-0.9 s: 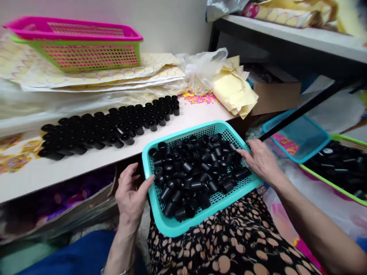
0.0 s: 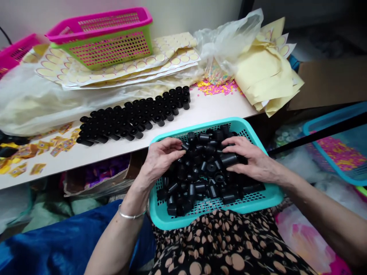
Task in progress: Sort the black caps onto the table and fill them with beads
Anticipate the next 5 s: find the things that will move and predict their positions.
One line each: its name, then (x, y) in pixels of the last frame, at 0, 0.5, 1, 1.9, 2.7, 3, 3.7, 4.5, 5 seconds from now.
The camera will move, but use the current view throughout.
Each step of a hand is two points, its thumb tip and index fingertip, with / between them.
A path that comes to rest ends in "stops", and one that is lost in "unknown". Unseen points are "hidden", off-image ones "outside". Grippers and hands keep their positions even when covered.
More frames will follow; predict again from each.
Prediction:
black cylindrical cap: (228, 159) (231, 157) (237, 148) (261, 145) (240, 166) (246, 160) (245, 159) (249, 157) (237, 154)
black cylindrical cap: hidden hidden hidden hidden (210, 157) (200, 149) (213, 140) hidden hidden
left hand: (187, 153)/(184, 144) (183, 174)/(183, 162) (182, 168)/(188, 158) (209, 149)/(212, 149) (213, 165)/(211, 152) (205, 146)/(204, 146) (216, 148)/(212, 142) (212, 158)/(211, 155) (220, 164)/(222, 155)
right hand: (231, 165)/(223, 155) (231, 164)/(224, 154) (235, 157)/(231, 143) (250, 154)/(253, 143) (230, 175)/(227, 156) (236, 168)/(235, 151) (234, 167)/(232, 150) (239, 163)/(238, 149) (230, 162)/(227, 150)

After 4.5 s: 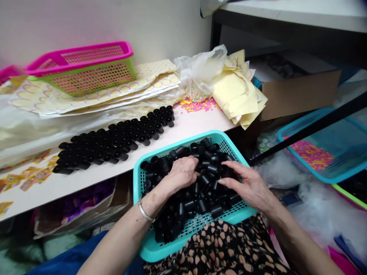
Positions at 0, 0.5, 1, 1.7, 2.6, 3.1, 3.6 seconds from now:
black cylindrical cap: (229, 173) (217, 172) (211, 177) hidden hidden hidden hidden
black cylindrical cap: hidden (199, 175) (199, 176) (140, 165) (149, 173) (184, 163) (178, 169)
left hand: (199, 175)/(197, 173) (202, 183)/(204, 173) (205, 184)/(206, 175) (144, 166)/(134, 157) (148, 150)/(154, 165) (183, 143)/(190, 156) (189, 169)/(191, 171)
right hand: (221, 180)/(219, 165) (211, 181)/(208, 169) (210, 183)/(201, 173) (197, 177)/(195, 157) (193, 162)/(187, 154) (200, 166)/(196, 151) (191, 184)/(180, 158)

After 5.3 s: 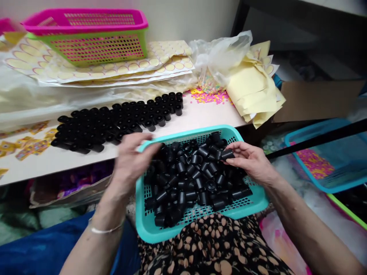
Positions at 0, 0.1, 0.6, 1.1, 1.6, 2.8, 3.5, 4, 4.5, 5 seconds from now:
black cylindrical cap: (227, 154) (231, 154) (236, 157) (222, 157) (242, 165) (230, 162) (247, 157) (265, 171) (256, 171) (250, 170)
black cylindrical cap: hidden hidden hidden hidden hidden hidden (238, 178) (234, 172) (231, 166) (229, 168)
right hand: (227, 161)/(227, 150) (230, 162)/(230, 151) (235, 166)/(236, 151) (224, 165)/(224, 151) (243, 172)/(244, 161) (229, 157)/(228, 162) (250, 160)/(245, 153) (265, 179)/(262, 165) (255, 179)/(256, 165) (251, 178)/(250, 166)

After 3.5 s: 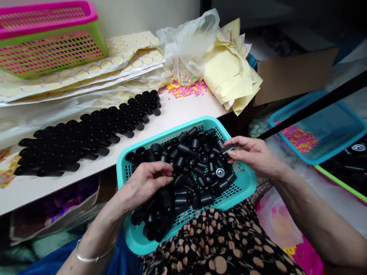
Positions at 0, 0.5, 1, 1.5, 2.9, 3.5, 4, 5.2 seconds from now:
black cylindrical cap: (228, 150) (246, 160) (236, 163) (231, 162) hidden hidden hidden hidden
black cylindrical cap: (220, 173) (216, 168) (211, 163) (209, 164) (74, 171) hidden hidden hidden
black cylindrical cap: hidden hidden hidden hidden hidden hidden (189, 171) (184, 164)
left hand: (174, 176)/(175, 174) (220, 173)/(222, 173) (213, 172)/(207, 164) (211, 174)/(207, 164) (87, 166)/(82, 170) (114, 176)/(112, 173) (139, 186)/(138, 178) (159, 165)/(161, 154)
right hand: (229, 152)/(225, 145) (247, 169)/(244, 155) (237, 172)/(236, 157) (232, 172)/(230, 158) (187, 147)/(186, 144) (158, 171)/(154, 173) (191, 179)/(185, 172) (184, 174)/(176, 163)

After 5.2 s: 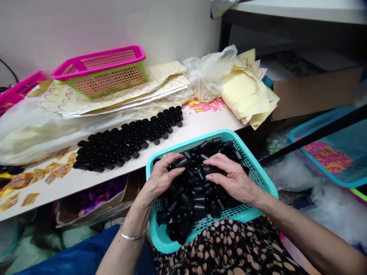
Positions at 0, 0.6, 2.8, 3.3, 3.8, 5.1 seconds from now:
black cylindrical cap: (181, 163) (192, 167) hidden hidden hidden hidden
left hand: (185, 168)/(186, 159) (196, 177)/(192, 160) (98, 177)/(88, 175) (165, 177)/(163, 175) (192, 187)/(191, 177) (197, 180)/(201, 163)
right hand: (209, 177)/(203, 167) (207, 176)/(198, 166) (200, 162)/(194, 162) unknown

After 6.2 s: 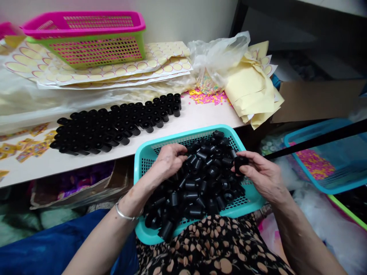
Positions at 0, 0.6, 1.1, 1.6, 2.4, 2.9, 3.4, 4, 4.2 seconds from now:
black cylindrical cap: (241, 163) (237, 168) (205, 172) (198, 176) hidden hidden hidden hidden hidden
black cylindrical cap: hidden hidden (186, 172) (186, 175) (41, 171) (49, 157) stops
left hand: (186, 156)/(188, 155) (180, 171)/(168, 178) (190, 180)/(189, 169) (197, 180)/(195, 165) (58, 161)/(51, 165) (101, 180)/(110, 167) (155, 228)/(172, 204) (178, 172)/(180, 155) (169, 163)/(170, 153)
right hand: (239, 168)/(237, 155) (233, 178)/(232, 161) (201, 181)/(195, 170) (197, 182)/(190, 170) (195, 176)/(187, 170) (186, 180)/(183, 182) (216, 189)/(203, 175) (197, 167)/(188, 166) (202, 161)/(194, 149)

